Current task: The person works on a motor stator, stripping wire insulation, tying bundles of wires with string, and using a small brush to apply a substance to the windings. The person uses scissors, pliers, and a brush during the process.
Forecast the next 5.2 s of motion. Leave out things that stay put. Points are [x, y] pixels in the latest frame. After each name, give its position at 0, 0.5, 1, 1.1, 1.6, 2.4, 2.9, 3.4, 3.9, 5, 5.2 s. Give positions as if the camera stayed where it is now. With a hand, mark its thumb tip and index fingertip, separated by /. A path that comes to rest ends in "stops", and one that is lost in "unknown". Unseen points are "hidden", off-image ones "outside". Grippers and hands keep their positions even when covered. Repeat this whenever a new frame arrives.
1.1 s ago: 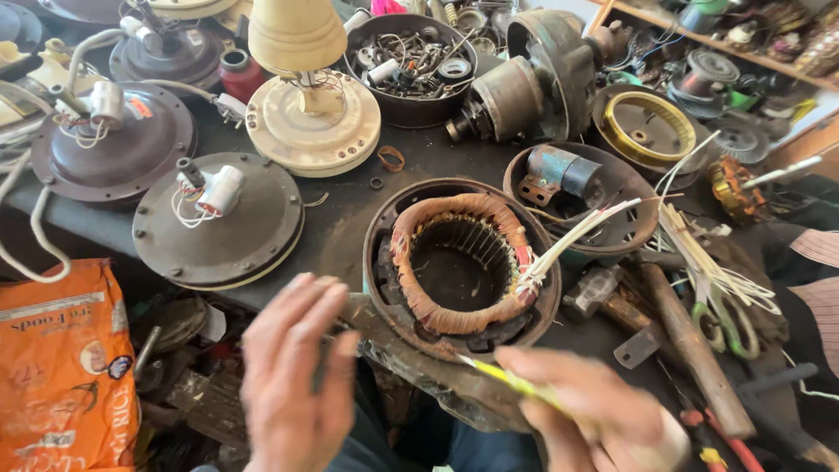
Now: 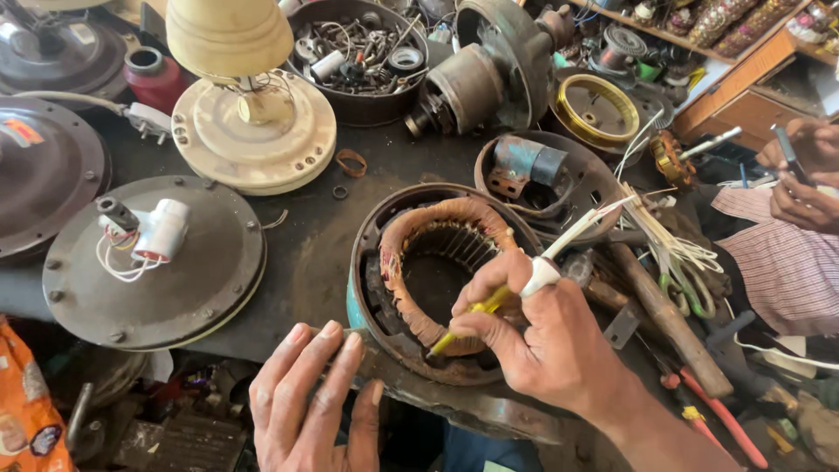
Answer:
yellow screwdriver: [482, 312] [481, 396] [455, 384] [456, 380] [442, 369] [639, 375] [605, 349] [550, 349] [560, 341] [560, 349] [557, 351]
left hand: [372, 387]/[354, 345] [372, 387]/[357, 346] [372, 388]/[356, 345] [374, 388]/[356, 345] [383, 391]/[355, 343] [362, 394]/[358, 347] [351, 356]/[318, 317] [374, 371]/[317, 317] [323, 290]/[316, 262] [379, 248]/[359, 196] [386, 254]/[362, 198]
right hand: [462, 330]/[475, 314] [481, 410]/[506, 404] [457, 423]/[486, 439] [466, 416]/[484, 429] [456, 421]/[459, 413] [647, 385]/[677, 386] [625, 366]/[633, 359] [570, 371]/[570, 362] [567, 358]/[574, 348] [566, 368]/[576, 357] [563, 369]/[572, 358]

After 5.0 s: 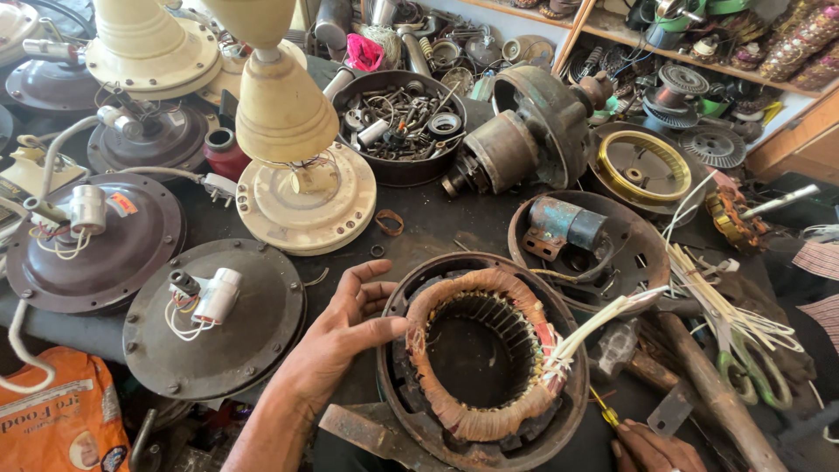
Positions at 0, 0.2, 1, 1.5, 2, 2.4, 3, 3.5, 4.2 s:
yellow screwdriver: [608, 414] [605, 415] [595, 413] [600, 413] [594, 413] [623, 437] [615, 433] hidden hidden
long wooden-handled hammer: [714, 393] [714, 393] [714, 393] [714, 393] [714, 393] [714, 393] [712, 376] [597, 390] [534, 382]
motor stator with copper windings in housing: [480, 358] [480, 358] [482, 357] [488, 357] [483, 358] [448, 358] [451, 357] [475, 346] [485, 350]
left hand: [405, 327]/[391, 265] [411, 332]/[394, 266] [409, 358]/[409, 278] [401, 371]/[415, 351] [409, 361]/[402, 299] [403, 341]/[395, 275] [374, 337]/[376, 285] [368, 330]/[384, 310] [379, 338]/[391, 315]
right hand: [613, 439]/[625, 430] [611, 440]/[621, 429] [600, 433]/[607, 418] [602, 422]/[609, 413] [596, 442]/[600, 420] [658, 468]/[667, 461] [734, 416]/[742, 370] [662, 469]/[646, 400] [571, 442]/[544, 376]

